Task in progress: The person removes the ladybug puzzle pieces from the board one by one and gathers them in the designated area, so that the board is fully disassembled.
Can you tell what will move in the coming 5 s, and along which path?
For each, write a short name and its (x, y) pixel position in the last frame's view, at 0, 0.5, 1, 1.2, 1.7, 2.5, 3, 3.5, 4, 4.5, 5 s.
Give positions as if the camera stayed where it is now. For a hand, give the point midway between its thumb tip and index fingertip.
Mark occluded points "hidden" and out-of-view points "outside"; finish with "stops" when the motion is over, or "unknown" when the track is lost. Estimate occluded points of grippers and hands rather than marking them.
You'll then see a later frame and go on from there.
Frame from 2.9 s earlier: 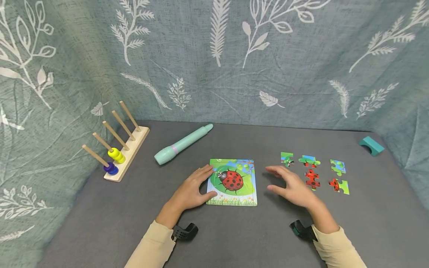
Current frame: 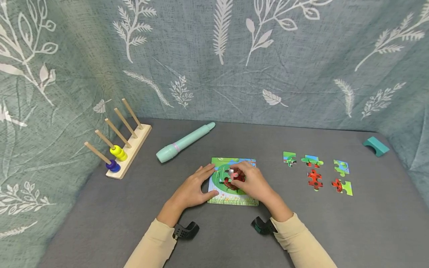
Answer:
puzzle piece with ladybug head: (229, 175) (266, 171) (290, 176) stops
lime and white corner puzzle piece: (249, 194) (249, 194) (249, 194) (249, 194) (249, 194) (249, 194) (249, 194) (248, 193) (250, 192) (290, 187) (341, 201)
right hand: (222, 174) (259, 170) (281, 174) (284, 175) (283, 173) (242, 191) (241, 194) (241, 193) (243, 190) (283, 187) (330, 199)

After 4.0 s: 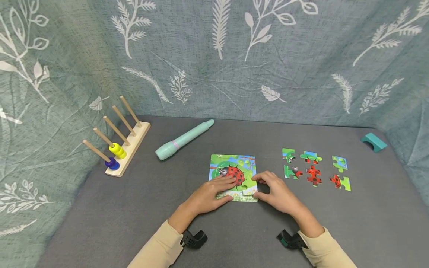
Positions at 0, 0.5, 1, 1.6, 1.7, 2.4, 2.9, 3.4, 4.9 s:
lime and white corner puzzle piece: (249, 188) (290, 182) (339, 195) (345, 202) stops
left hand: (227, 189) (226, 189) (226, 189) (226, 189) (225, 189) (223, 187) (212, 182) stops
right hand: (243, 185) (282, 183) (329, 193) (334, 200) (334, 201) (336, 194) (298, 186) (236, 184) (229, 186)

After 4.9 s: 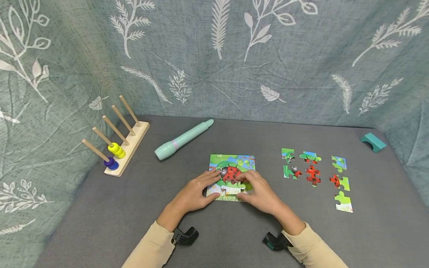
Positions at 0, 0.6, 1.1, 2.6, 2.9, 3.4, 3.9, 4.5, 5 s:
green and white edge puzzle piece: (233, 189) (266, 180) (311, 195) (319, 198) stops
white and green corner puzzle piece: (217, 189) (217, 189) (217, 189) (217, 189) (217, 189) (217, 189) (217, 189) (218, 188) (229, 185)
right hand: (228, 186) (258, 179) (301, 191) (261, 179) (230, 178) (214, 184) (214, 188) (214, 186) (225, 183)

